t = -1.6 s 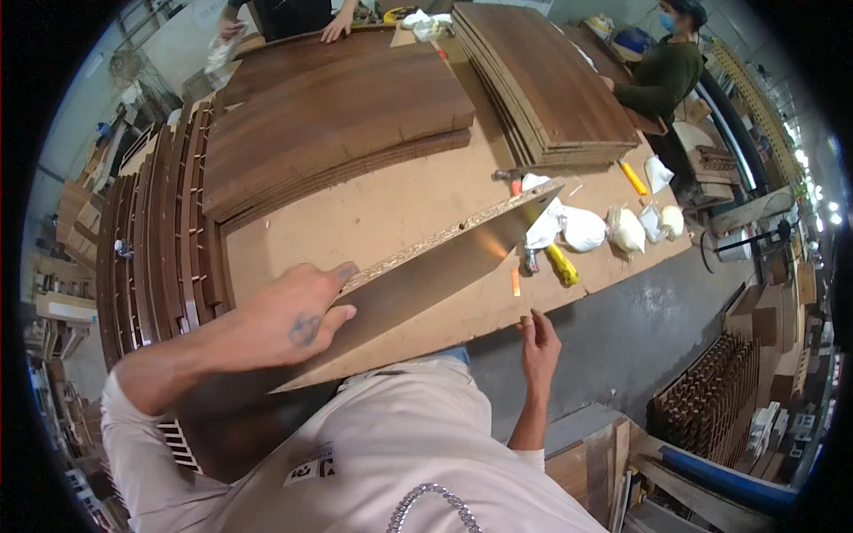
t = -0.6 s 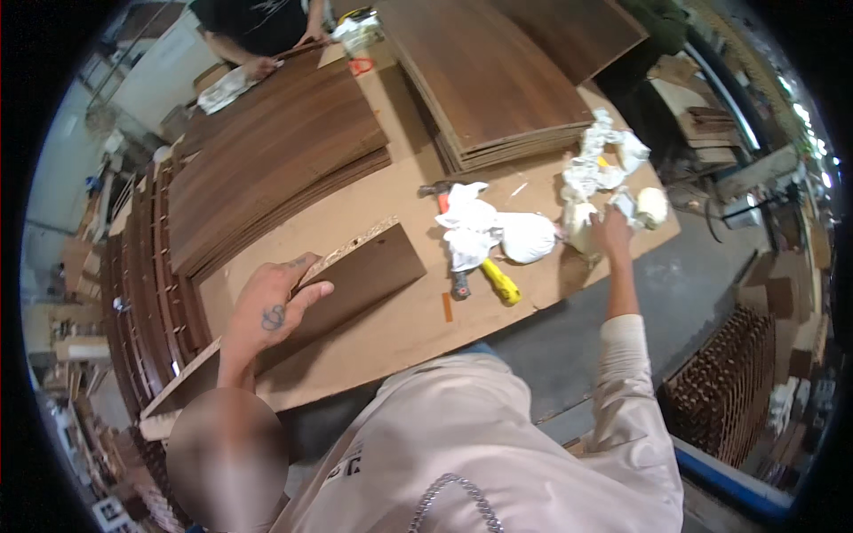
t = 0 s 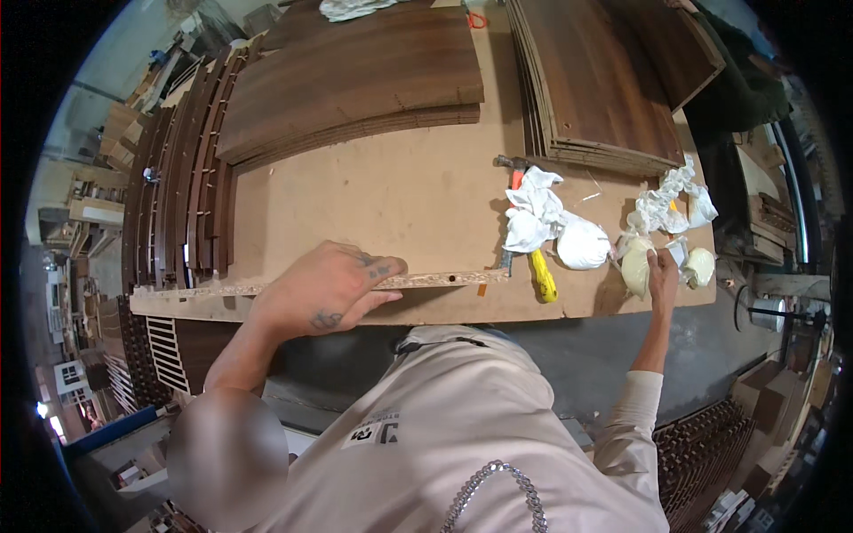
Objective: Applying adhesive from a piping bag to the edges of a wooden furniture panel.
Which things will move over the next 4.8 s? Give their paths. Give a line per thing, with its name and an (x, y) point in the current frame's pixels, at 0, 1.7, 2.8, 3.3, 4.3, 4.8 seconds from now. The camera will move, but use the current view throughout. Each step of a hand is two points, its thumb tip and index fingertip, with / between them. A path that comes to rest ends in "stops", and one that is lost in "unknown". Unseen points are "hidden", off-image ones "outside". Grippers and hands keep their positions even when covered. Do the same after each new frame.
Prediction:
brown wooden panel with drilled edge: (333, 284) (358, 318) (412, 315) stops
large pale yellow glue piping bag: (636, 264) (699, 318) (648, 362) (624, 337) (601, 261) (593, 264)
crumpled white wiping cloth: (532, 211) (532, 211) (532, 211) (536, 213) (552, 240) (538, 254)
left hand: (396, 298)/(394, 270) (368, 324)/(391, 281) (518, 234)/(513, 228) (527, 189)/(526, 195) (522, 247)/(546, 247) (524, 240)/(539, 241)
right hand: (651, 251)/(653, 260) (718, 315)/(728, 296) (655, 370)/(666, 365) (628, 344)/(643, 335) (604, 257)/(616, 250) (595, 259)/(608, 254)

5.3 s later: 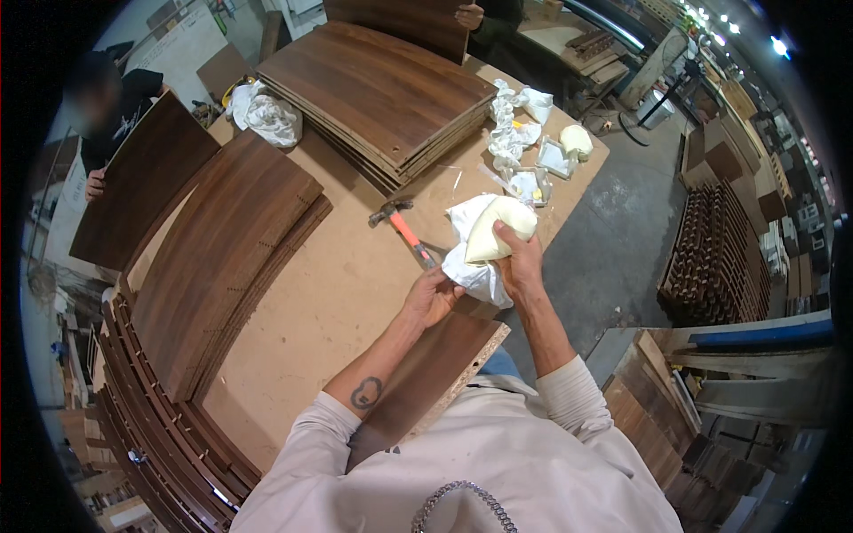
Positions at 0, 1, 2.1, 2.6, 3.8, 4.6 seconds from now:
brown wooden panel with drilled edge: (426, 380) (426, 380) (426, 380) (410, 388) (398, 392) (398, 392)
large pale yellow glue piping bag: (501, 228) (501, 230) (567, 196) (568, 204) (585, 242) (601, 270)
crumpled white wiping cloth: (467, 260) (469, 258) (502, 271) (502, 271) (502, 271) (444, 170)
left hand: (447, 268)/(461, 258) (461, 266)/(466, 269) (407, 206)/(401, 211) (469, 427)/(467, 347) (444, 279)/(442, 263) (455, 249)/(444, 211)
right hand: (498, 223)/(504, 211) (496, 229)/(510, 212) (600, 197)/(583, 182) (636, 197)/(578, 167) (616, 231)/(586, 210) (632, 263)/(608, 242)

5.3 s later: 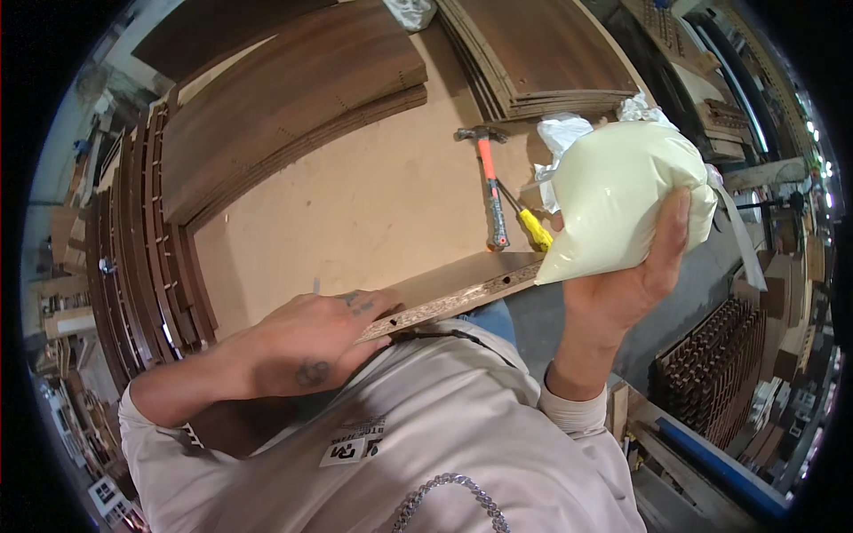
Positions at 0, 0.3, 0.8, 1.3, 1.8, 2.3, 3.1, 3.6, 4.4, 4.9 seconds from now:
brown wooden panel with drilled edge: (393, 313) (381, 312) (370, 311) (376, 305) (378, 305) (379, 304) (379, 303) (326, 325) (315, 337) (319, 332)
large pale yellow glue piping bag: (626, 200) (619, 197) (621, 202) (625, 196) (625, 206) (625, 205) (612, 209) (569, 169) (497, 183) (503, 185)
left hand: (384, 341)/(399, 299) (362, 353)/(376, 312) (367, 352)/(374, 306) (357, 356)/(371, 309) (353, 358)/(371, 309) (359, 356)/(373, 311) (359, 356)/(371, 314) (335, 346)/(317, 307) (320, 359)/(295, 320) (318, 363)/(289, 329)
right hand: (683, 205)/(653, 153) (670, 197)/(646, 144) (679, 191)/(653, 153) (684, 186)/(660, 148) (673, 196)/(667, 161) (660, 197)/(673, 159) (632, 210)/(646, 161) (611, 165)/(591, 102) (512, 169)/(526, 100) (525, 183)/(533, 109)

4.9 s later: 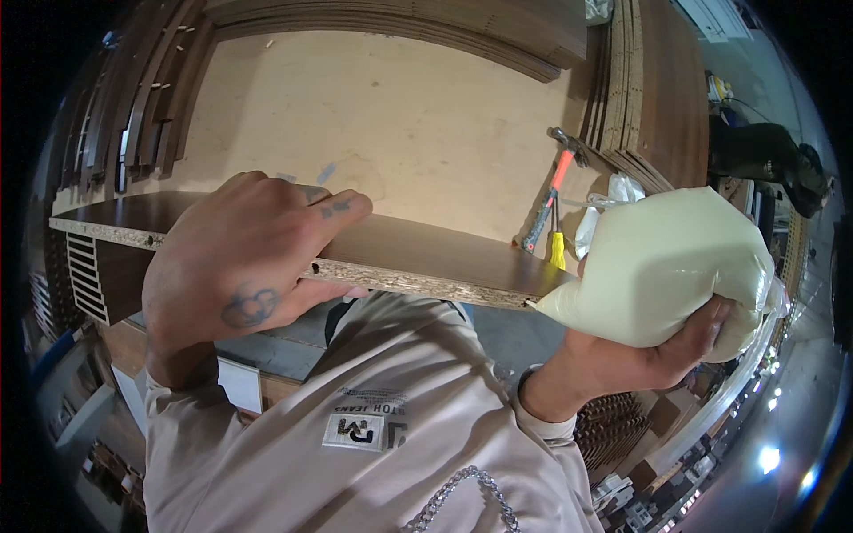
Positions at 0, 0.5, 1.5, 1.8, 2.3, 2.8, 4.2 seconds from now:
brown wooden panel with drilled edge: (360, 253) (365, 254) (366, 264) (339, 248) (269, 227) (260, 242) (246, 255)
large pale yellow glue piping bag: (670, 270) (668, 277) (646, 276) (661, 268) (566, 403) (563, 245) (509, 228)
left hand: (342, 293)/(325, 230) (343, 292)/(331, 223) (345, 294)/(351, 209) (232, 261)/(218, 168) (239, 247)/(211, 165) (238, 258)/(221, 175) (220, 276)/(216, 197)
right hand: (704, 300)/(723, 245) (685, 313)/(722, 249) (642, 280)/(686, 258) (688, 281)/(708, 245) (734, 428)/(732, 201) (641, 343)/(676, 86) (554, 236)/(552, 128)

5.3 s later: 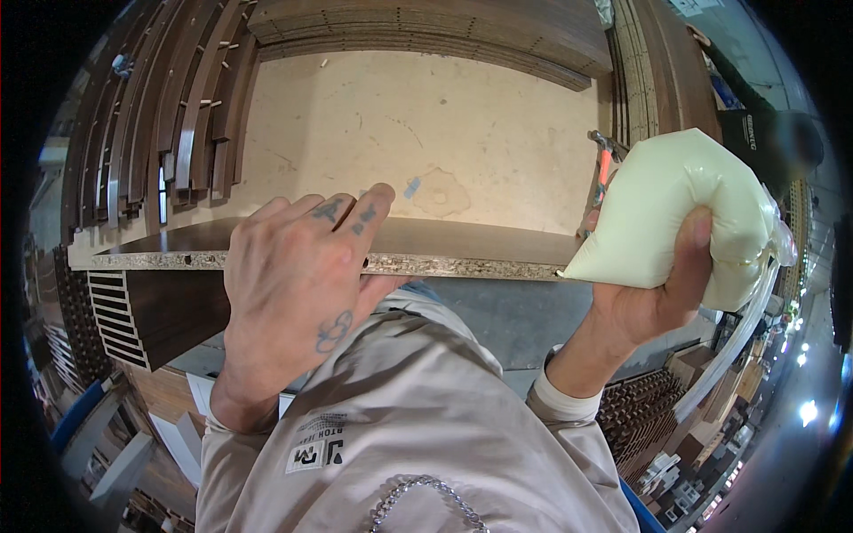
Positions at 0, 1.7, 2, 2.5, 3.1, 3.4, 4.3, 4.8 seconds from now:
brown wooden panel with drilled edge: (426, 253) (312, 238) (299, 229) (308, 229) (305, 231) (312, 229) (290, 221) (238, 226)
large pale yellow glue piping bag: (677, 216) (557, 113) (528, 109) (533, 110) (530, 119) (524, 120) (517, 78) (264, 87)
left hand: (387, 276)/(375, 201) (242, 256)/(207, 194) (241, 248)/(208, 187) (227, 258)/(212, 189) (239, 249)/(211, 183) (232, 261)/(213, 189) (188, 250)/(174, 199) (186, 245)/(164, 219)
right hand: (707, 224)/(681, 165) (639, 99)/(574, 46) (569, 60)/(541, 26) (566, 64)/(538, 32) (574, 93)/(547, 42) (549, 86)/(578, 26) (575, 25)/(554, 2) (234, 58)/(298, 19)

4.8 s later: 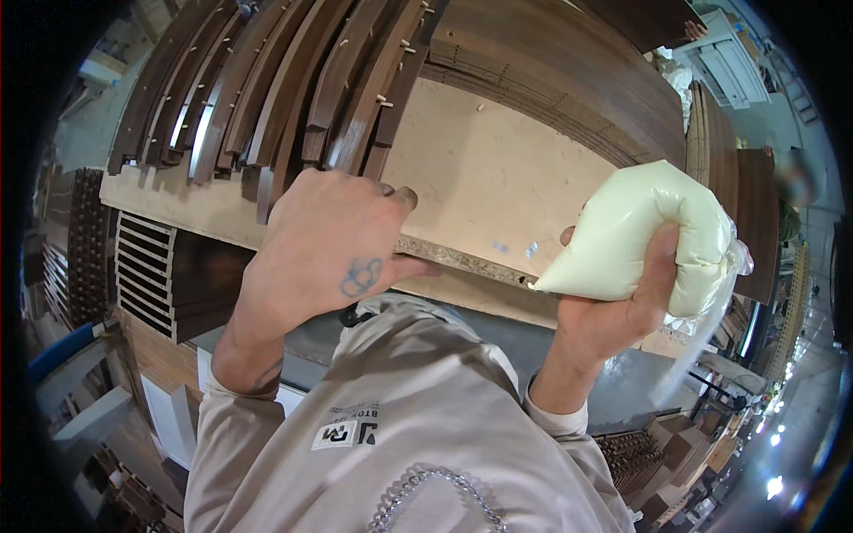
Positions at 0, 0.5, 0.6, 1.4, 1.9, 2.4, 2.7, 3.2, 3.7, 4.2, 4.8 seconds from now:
brown wooden panel with drilled edge: (507, 277) (495, 283) (495, 284) (496, 280) (503, 277) (465, 263) (423, 254) stops
large pale yellow glue piping bag: (646, 240) (638, 254) (635, 256) (636, 261) (632, 259) (612, 191) (499, 140) (480, 131) (502, 145) (493, 147) (486, 155)
left hand: (416, 266)/(377, 224) (419, 274)/(384, 230) (418, 275)/(381, 232) (415, 273)/(378, 232) (414, 271)/(384, 224) (366, 254)/(369, 223) stops
right hand: (665, 231)/(659, 197) (669, 244)/(671, 213) (666, 243)/(673, 216) (631, 245)/(682, 218) (631, 248)/(648, 220) (664, 189)/(630, 138) (514, 111)/(515, 85) (478, 104)/(500, 85) (513, 107)/(545, 87) (492, 112)/(541, 77) (496, 123)/(533, 97)

